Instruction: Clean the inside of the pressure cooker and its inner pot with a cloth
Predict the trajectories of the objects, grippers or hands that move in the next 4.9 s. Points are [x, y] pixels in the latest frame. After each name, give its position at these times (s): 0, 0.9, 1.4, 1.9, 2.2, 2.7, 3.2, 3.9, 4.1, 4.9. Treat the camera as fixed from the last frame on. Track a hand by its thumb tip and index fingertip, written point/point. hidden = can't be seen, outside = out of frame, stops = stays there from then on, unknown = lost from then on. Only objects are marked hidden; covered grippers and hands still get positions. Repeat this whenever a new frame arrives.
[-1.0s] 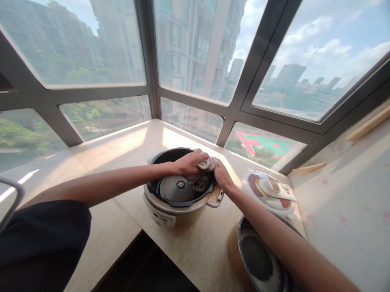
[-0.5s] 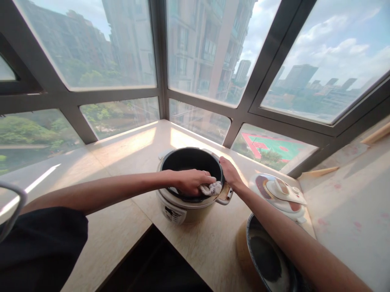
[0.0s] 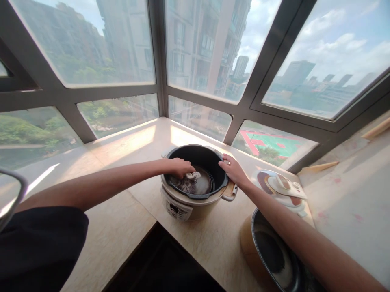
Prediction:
grey-white cleaning cloth: [191, 179] [214, 181] [188, 183] [196, 170] [207, 175] [202, 183] [201, 166] [189, 205] [221, 248] outside
left hand: [182, 177]/[192, 176] [210, 184]/[215, 179] [181, 177]/[192, 184] [198, 162]/[199, 164] [208, 170]/[210, 171] [192, 194]/[206, 182] [192, 176]/[203, 160] [188, 212]/[185, 181] [216, 253]/[218, 220] outside
right hand: [220, 162]/[219, 158] [220, 163]/[219, 159] [220, 162]/[218, 159] [219, 162]/[218, 158] [220, 162]/[218, 158] [220, 162]/[218, 159] [220, 162]/[219, 162] [231, 160]/[227, 169] [261, 190]/[247, 189] outside

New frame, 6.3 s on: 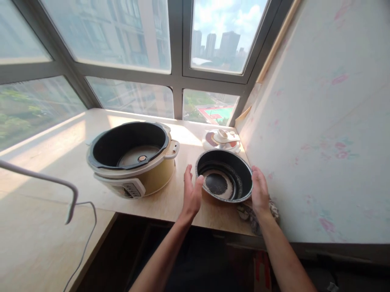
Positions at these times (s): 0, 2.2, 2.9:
dark metal inner pot: [224, 178] [118, 135] [130, 146]
left hand: [199, 177]/[190, 166] [42, 125]/[75, 118] [88, 145]/[95, 137]
right hand: [256, 173]/[254, 166] [148, 108]/[159, 101] [154, 130]/[157, 119]

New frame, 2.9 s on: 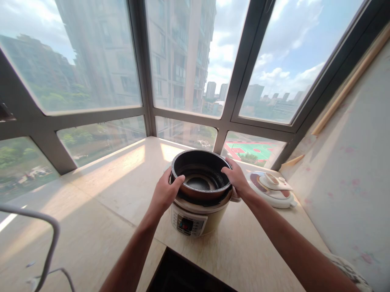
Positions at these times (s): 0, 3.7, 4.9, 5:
white and gold pressure cooker body: [199, 208] [240, 219] [251, 221] [251, 221]
dark metal inner pot: [201, 178] [254, 202] stops
white and brown cooker lid: [271, 187] [273, 183] [287, 164] [288, 163]
left hand: [183, 175]/[183, 168] [215, 178]/[211, 171] unknown
right hand: [223, 168]/[221, 157] [270, 175]/[274, 174] [290, 148]/[292, 148] [291, 147]/[293, 146]

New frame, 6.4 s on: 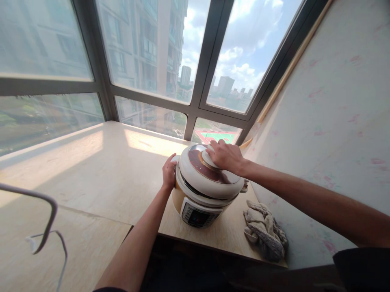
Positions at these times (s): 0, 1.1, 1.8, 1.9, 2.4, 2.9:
right hand: [207, 149]/[212, 146] [204, 155]/[207, 151] [206, 156]/[207, 153] [206, 157]/[207, 153] [207, 160]/[204, 154] [206, 159]/[203, 154]

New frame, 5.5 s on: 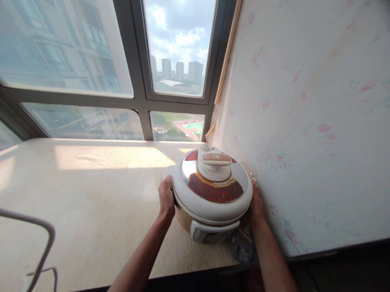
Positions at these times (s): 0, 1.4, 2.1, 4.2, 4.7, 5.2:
white and gold pressure cooker body: [210, 209] [213, 210] [213, 210] [66, 240] outside outside
white and brown cooker lid: [213, 180] [219, 179] [219, 179] [61, 199] outside outside
left hand: [170, 175]/[176, 180] [132, 220]/[136, 216] [126, 223]/[134, 231] outside unknown
right hand: [252, 180]/[240, 175] [153, 218]/[152, 217] [151, 226]/[155, 246] [105, 213]/[125, 190] outside/[41, 195] [80, 235]/[85, 226]

